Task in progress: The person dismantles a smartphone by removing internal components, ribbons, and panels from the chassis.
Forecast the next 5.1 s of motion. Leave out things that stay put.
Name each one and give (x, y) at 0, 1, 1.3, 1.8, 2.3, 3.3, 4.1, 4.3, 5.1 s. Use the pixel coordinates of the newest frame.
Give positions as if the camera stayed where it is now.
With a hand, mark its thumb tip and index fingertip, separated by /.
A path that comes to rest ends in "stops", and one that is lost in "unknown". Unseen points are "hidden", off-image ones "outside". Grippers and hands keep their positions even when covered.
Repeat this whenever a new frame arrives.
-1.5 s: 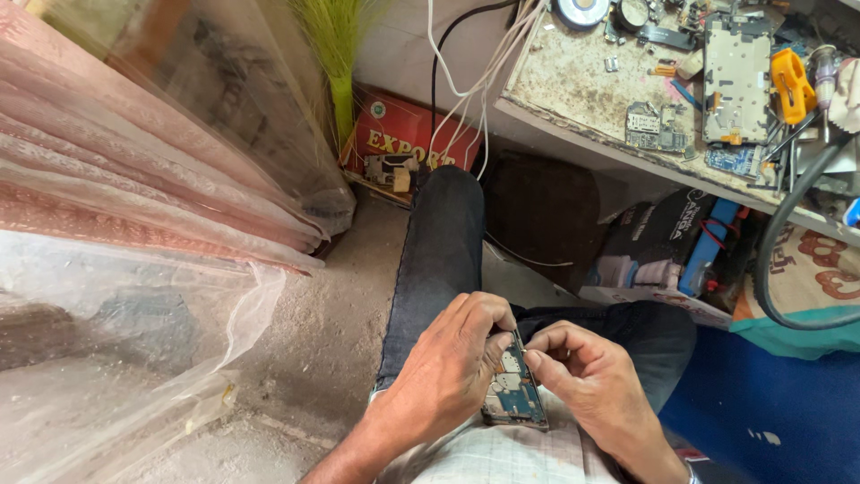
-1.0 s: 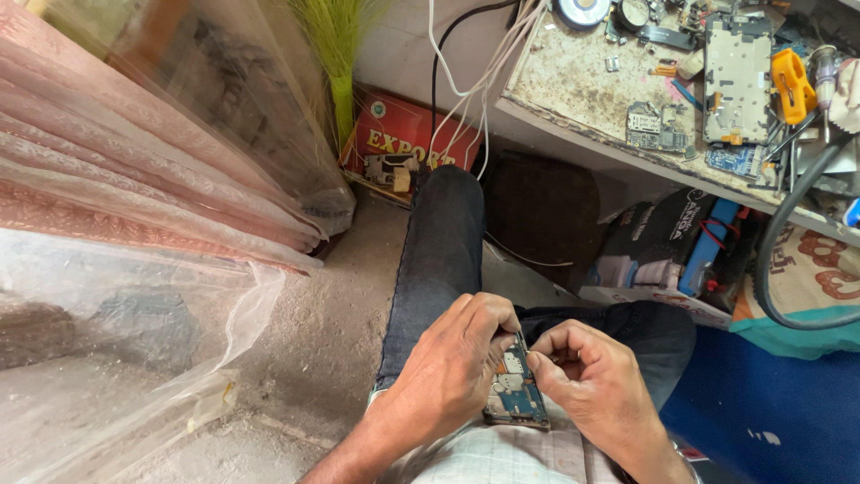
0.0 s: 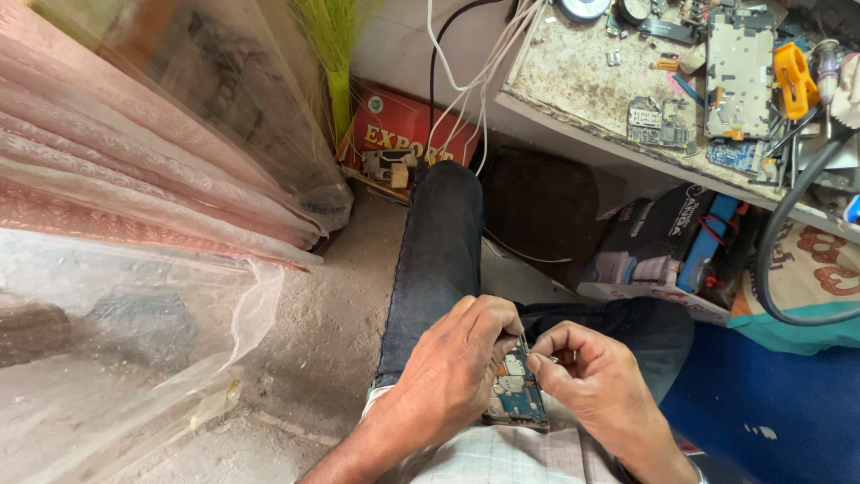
left hand: (495, 351)/(512, 329) (502, 336)/(499, 319) (503, 334)/(500, 319) (506, 338)/(500, 319) (515, 347)/(498, 317) stops
right hand: (532, 362)/(531, 361) (542, 354)/(525, 340) (534, 365)/(523, 343) (531, 364)/(523, 344) (529, 366)/(519, 345) (540, 351)/(524, 352) (533, 359)/(522, 357) stops

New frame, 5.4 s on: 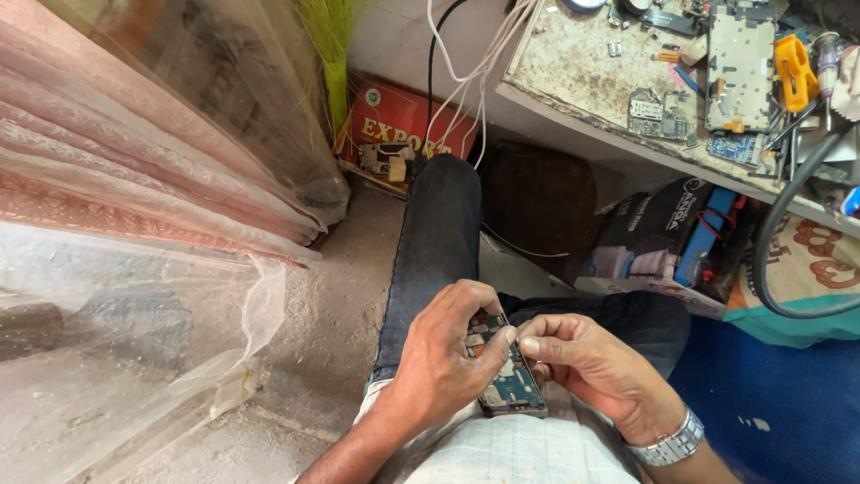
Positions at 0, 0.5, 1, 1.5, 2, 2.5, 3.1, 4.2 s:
right hand: (529, 338)/(524, 347) (529, 335)/(527, 345) (525, 333)/(521, 342) (523, 345)/(515, 339) (526, 352)/(519, 345) (526, 363)/(523, 357) stops

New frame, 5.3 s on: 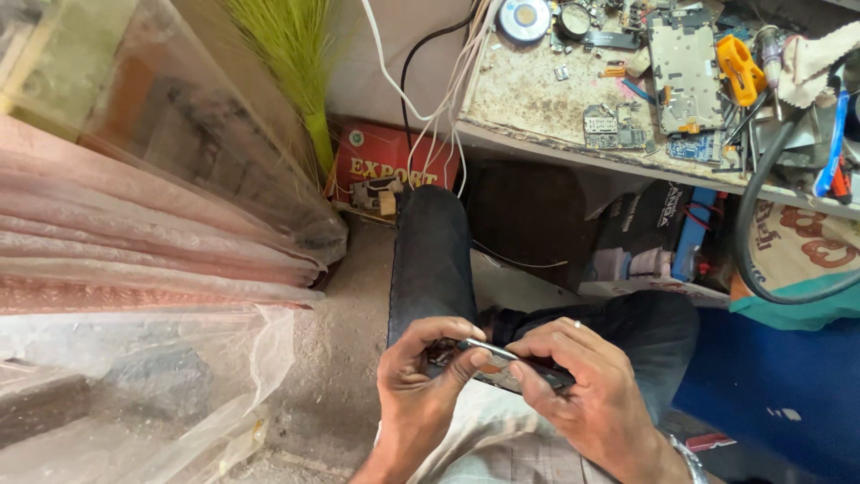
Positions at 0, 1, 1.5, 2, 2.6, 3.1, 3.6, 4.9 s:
opened smartphone with blue circuit board: (497, 366) (515, 347) (514, 345) (515, 346) (514, 348) (514, 351) (515, 350) (554, 234)
left hand: (484, 358)/(467, 335) (499, 331)/(476, 279) (492, 306)/(500, 289) (492, 315)/(500, 295) (492, 315)/(503, 302) (492, 321)/(501, 304) (489, 318)/(493, 283) (522, 203)/(528, 187)
right hand: (513, 371)/(517, 352) (535, 339)/(528, 331) (534, 334)/(525, 327) (534, 336)/(527, 331) (531, 341)/(526, 336) (530, 344)/(528, 338) (527, 342)/(524, 337) (563, 222)/(562, 218)

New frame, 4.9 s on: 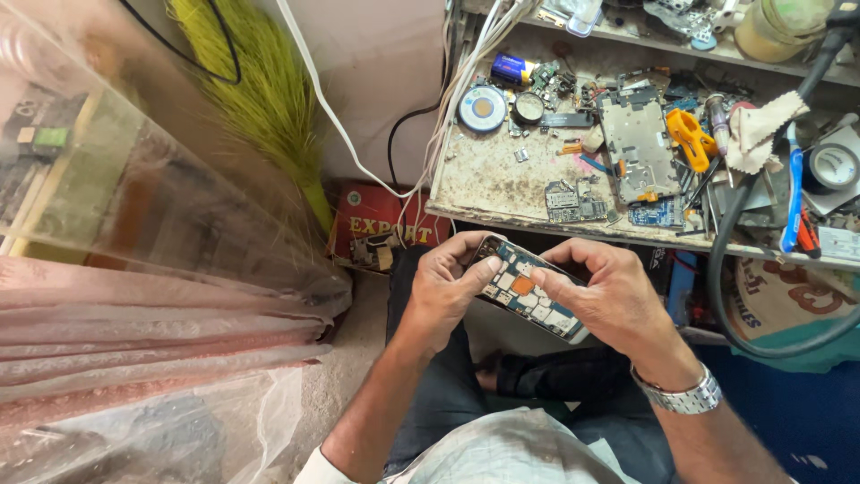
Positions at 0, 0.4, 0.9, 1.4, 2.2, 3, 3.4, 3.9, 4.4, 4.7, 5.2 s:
opened smartphone with blue circuit board: (528, 288) (536, 282) (540, 270) (537, 278) (517, 269) (496, 239) (495, 239) (497, 241) (496, 233) (496, 228) (509, 231)
metal-backed phone display panel: (637, 145) (637, 145) (637, 145) (637, 145) (637, 145) (637, 145) (636, 141) (640, 134) (739, 129) (705, 161) (663, 191)
left hand: (495, 260)/(501, 242) (503, 252)/(509, 232) (500, 253)/(509, 241) (501, 255)/(509, 244) (514, 261)/(521, 249) (488, 230)/(493, 218) (490, 229)/(494, 218) (492, 230)/(497, 222) (492, 221)/(499, 209) (494, 213)/(499, 200) (509, 217)/(511, 199)
right hand: (535, 276)/(535, 271) (544, 265)/(543, 266) (551, 255)/(549, 254) (548, 259)/(546, 260) (541, 257)/(534, 253) (654, 177)/(691, 165) (630, 185)/(684, 158) (656, 161)/(657, 167) (716, 179)/(708, 171) (666, 221)/(651, 196) (626, 240)/(616, 211)

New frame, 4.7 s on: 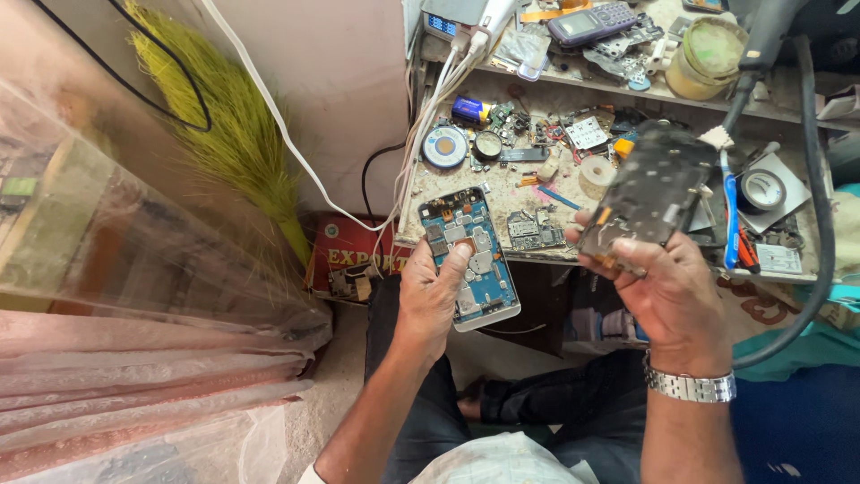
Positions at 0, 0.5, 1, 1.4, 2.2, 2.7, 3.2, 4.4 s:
opened smartphone with blue circuit board: (469, 259) (480, 262) (485, 281) (485, 286) (485, 290) (471, 283) (463, 273) (464, 266)
metal-backed phone display panel: (648, 196) (614, 224) (619, 241) (603, 258) (549, 266) (611, 228) (594, 179) (587, 188)
left hand: (466, 246)/(470, 232) (479, 249)/(482, 231) (484, 268)/(488, 251) (488, 274)/(483, 262) (488, 287)/(481, 279) (472, 275)/(468, 270) (459, 264)/(455, 249) (461, 261)/(457, 247)
right hand: (624, 248)/(609, 225) (589, 267)/(579, 239) (582, 275)/(577, 245) (560, 286)/(563, 267) (528, 298)/(533, 282) (574, 265)/(583, 247) (570, 198)/(626, 153) (503, 301)/(496, 291)

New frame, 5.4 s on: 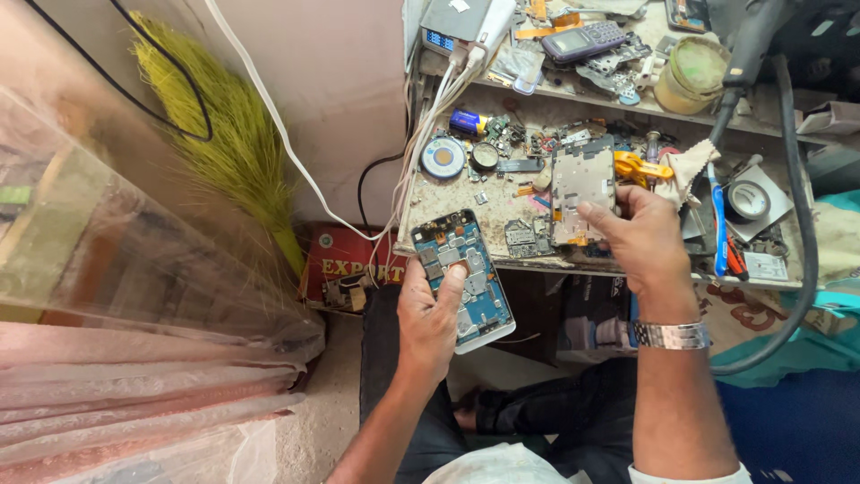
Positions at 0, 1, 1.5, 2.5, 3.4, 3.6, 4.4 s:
opened smartphone with blue circuit board: (464, 281) (475, 290) (473, 302) stops
metal-backed phone display panel: (583, 192) (580, 291) (576, 299) (539, 291) (533, 292) stops
left hand: (459, 269)/(456, 251) (476, 280)/(469, 262) (476, 292)/(467, 277) (481, 306)/(467, 289) stops
right hand: (580, 207)/(593, 193) (556, 315)/(553, 291) (552, 320)/(547, 293) (517, 318)/(523, 295) stops

